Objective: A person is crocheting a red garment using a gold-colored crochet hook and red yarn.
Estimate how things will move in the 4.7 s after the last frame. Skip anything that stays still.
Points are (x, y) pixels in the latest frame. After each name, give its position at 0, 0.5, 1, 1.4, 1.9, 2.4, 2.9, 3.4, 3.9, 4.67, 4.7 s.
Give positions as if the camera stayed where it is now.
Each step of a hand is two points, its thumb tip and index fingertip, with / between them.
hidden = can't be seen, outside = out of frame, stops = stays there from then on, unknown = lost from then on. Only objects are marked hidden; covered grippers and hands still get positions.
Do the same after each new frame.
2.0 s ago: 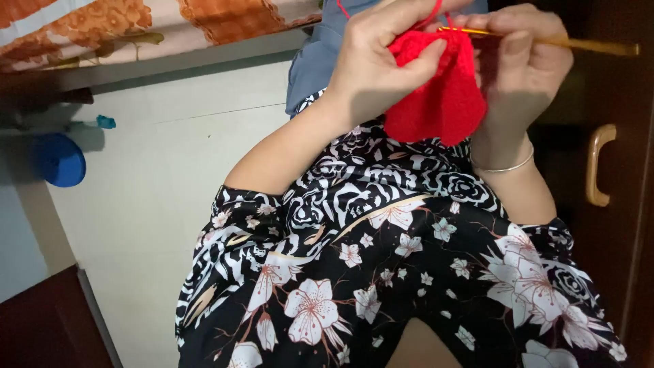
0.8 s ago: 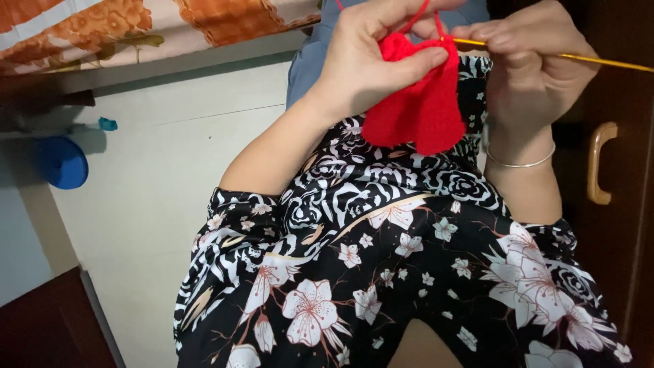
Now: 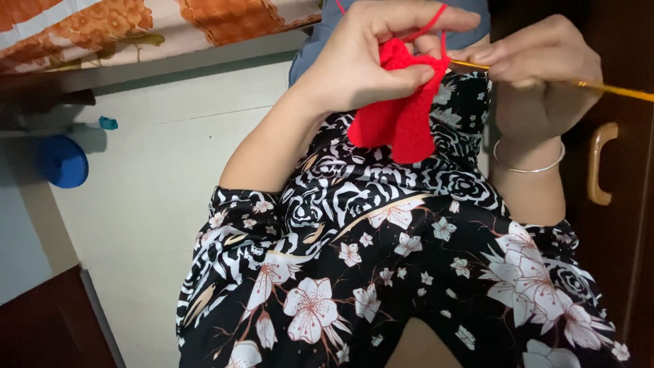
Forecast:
red crocheted piece: (405, 110) (429, 93) (431, 96) (418, 100) (411, 104) (413, 102) (422, 99) (434, 99) (427, 95) (452, 80) (452, 82)
gold crochet hook: (554, 80) (534, 36) (530, 27) (512, 17) (520, 23) (548, 39) (541, 70) (527, 78) (542, 26) (528, 25) (525, 24)
left hand: (430, 72)/(470, 23) (434, 44)/(456, 2) (443, 55)/(453, 3) (425, 52)/(432, 25) (421, 51)/(439, 7) (417, 45)/(443, 7) (420, 44)/outside (448, 49)/outside (429, 39)/(452, 7) (453, 48)/(450, 0) (452, 48)/outside
right hand: (568, 80)/(493, 72) (506, 34)/(481, 35) (493, 20)/(467, 26) (503, 12)/(471, 22) (522, 16)/(489, 28) (519, 34)/(491, 37) (495, 53)/(469, 41) (506, 77)/(487, 59) (534, 28)/(509, 28) (526, 22)/(501, 7) (526, 22)/(501, 8)

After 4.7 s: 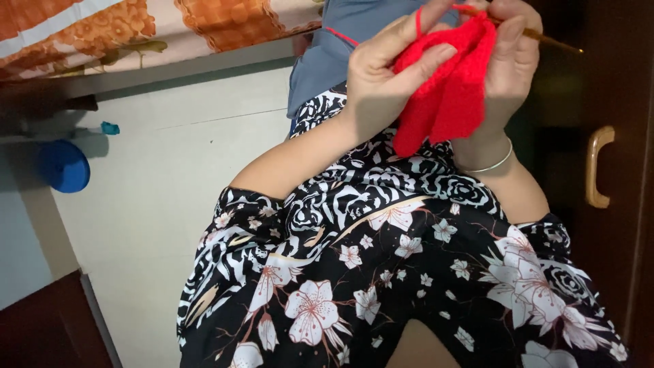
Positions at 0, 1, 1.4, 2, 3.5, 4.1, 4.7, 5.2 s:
red crocheted piece: (448, 86) (408, 109) (395, 112) (412, 87) hidden (415, 63) (424, 62) (432, 59)
gold crochet hook: (518, 29) (546, 63) (549, 64) (518, 23) hidden hidden hidden outside
left hand: (448, 52)/(444, 5) (435, 58)/(461, 15) (431, 72)/(464, 32) (429, 38)/(449, 18) unknown
right hand: (519, 27)/(495, 13) (530, 55)/(502, 56) (533, 67)/(498, 62) (512, 20)/(484, 27) unknown

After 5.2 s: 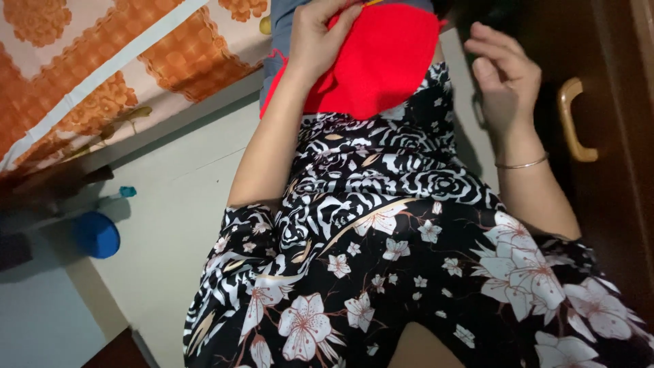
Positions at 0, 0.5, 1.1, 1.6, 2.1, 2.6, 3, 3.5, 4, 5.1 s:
red crocheted piece: (376, 61) (392, 119) (386, 109) (375, 119) (376, 127) (373, 127) (369, 129) (368, 113) (363, 115) (378, 86)
gold crochet hook: (374, 3) (461, 68) (439, 36) (444, 39) (442, 39) (461, 41) (459, 53) (447, 85) (432, 101) (424, 22)
left hand: (357, 7)/outside (379, 71)/(406, 55) (350, 81)/(358, 19) (368, 87)/(353, 26) (364, 88)/(362, 28) (349, 83)/(358, 33) (346, 78)/(358, 33) (354, 65)/(345, 30) (371, 68)/(360, 15) (361, 52)/(376, 38)
right hand: (469, 65)/(462, 52) (417, 69)/(411, 66) (416, 39)/(407, 45) (414, 48)/(400, 51) (408, 58)/(404, 50) (411, 58)/(411, 51) (401, 67)/(401, 60) (385, 69)/(383, 64) (396, 75)/(388, 72) (412, 19)/(395, 9)

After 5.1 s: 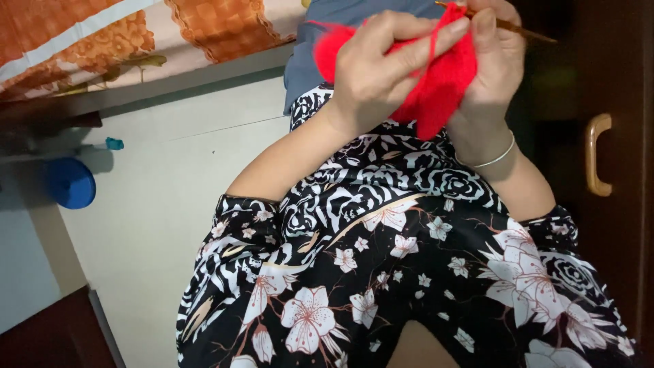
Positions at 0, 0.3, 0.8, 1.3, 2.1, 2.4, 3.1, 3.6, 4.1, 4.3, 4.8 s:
red crocheted piece: (434, 77) (428, 89) (419, 105) (410, 116) (420, 102) (422, 102) (441, 105) (436, 98) stops
gold crochet hook: (497, 22) (492, 28) (536, 56) (540, 59) (513, 30) (524, 42) (503, 32) (513, 33) (534, 37) (538, 56) (536, 29)
left hand: (426, 40)/(453, 25) (428, 50)/(427, 5) (427, 62)/(425, 9) (420, 78)/(453, 21) (431, 57)/(445, 19) (423, 52)/(436, 19) (426, 58)/(447, 18) (417, 57)/(442, 17) (415, 56)/(429, 12) (416, 51)/(429, 9) (413, 52)/(426, 8)
right hand: (487, 17)/(471, 3) (488, 29)/(477, 18) (479, 46)/(470, 47) (502, 60)/(489, 62) (501, 25)/(486, 37) (472, 37)/(463, 41) (491, 26)/(475, 36) (503, 29)/(482, 41) (501, 34)/(486, 40) (488, 51)/(474, 44) (497, 33)/(471, 32)

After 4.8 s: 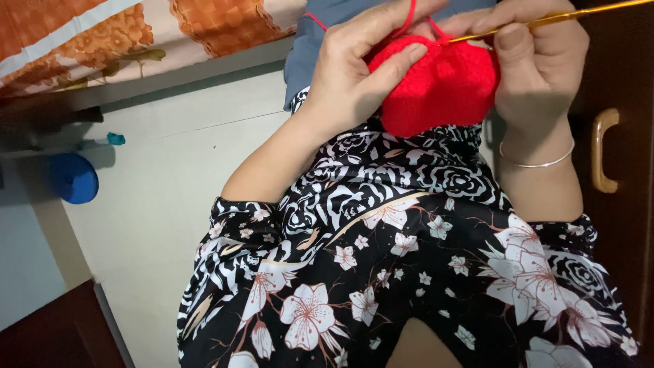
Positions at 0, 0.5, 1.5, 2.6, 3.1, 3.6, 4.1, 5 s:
red crocheted piece: (441, 88) (436, 78) (439, 77) (434, 72) (425, 74) (428, 77) (426, 99) (421, 84)
gold crochet hook: (550, 19) (548, 65) (549, 41) (511, 29) (510, 54) (512, 61) (547, 67) (535, 21)
left hand: (420, 44)/outside (425, 38)/outside (422, 34)/(447, 14) (432, 35)/outside (436, 43)/outside (442, 50)/outside (438, 62)/(445, 4) (421, 48)/(446, 1)
right hand: (508, 24)/(480, 23) (481, 43)/(460, 38) (519, 42)/(497, 39) (495, 22)/(478, 8) (472, 38)/(457, 32) (472, 47)/(458, 38) (499, 52)/(479, 54) (501, 27)/(478, 33)

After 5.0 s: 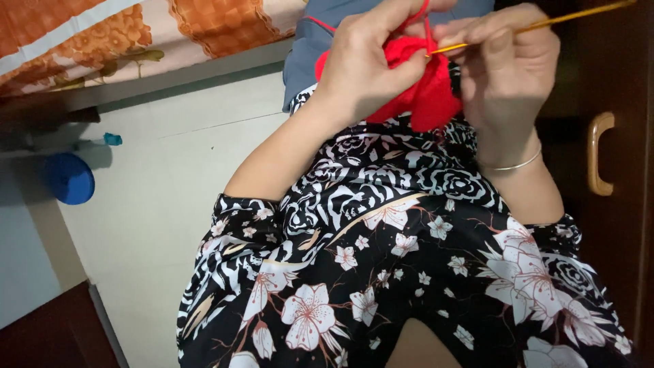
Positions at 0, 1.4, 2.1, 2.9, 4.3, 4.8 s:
red crocheted piece: (419, 87) (421, 89) (404, 75) (425, 96) (427, 97) (423, 92)
gold crochet hook: (531, 27) (519, 39) (486, 15) (527, 47) (541, 50) (523, 82)
left hand: (419, 52)/(444, 6) (421, 49)/(419, 2) (408, 34)/(420, 4) (427, 54)/(433, 7) (414, 46)/outside (416, 45)/(415, 1)
right hand: (498, 32)/(476, 37) (475, 38)/(459, 34) (415, 78)/(427, 36) (458, 44)/(457, 39) (468, 42)/(469, 45) (449, 51)/(446, 53)

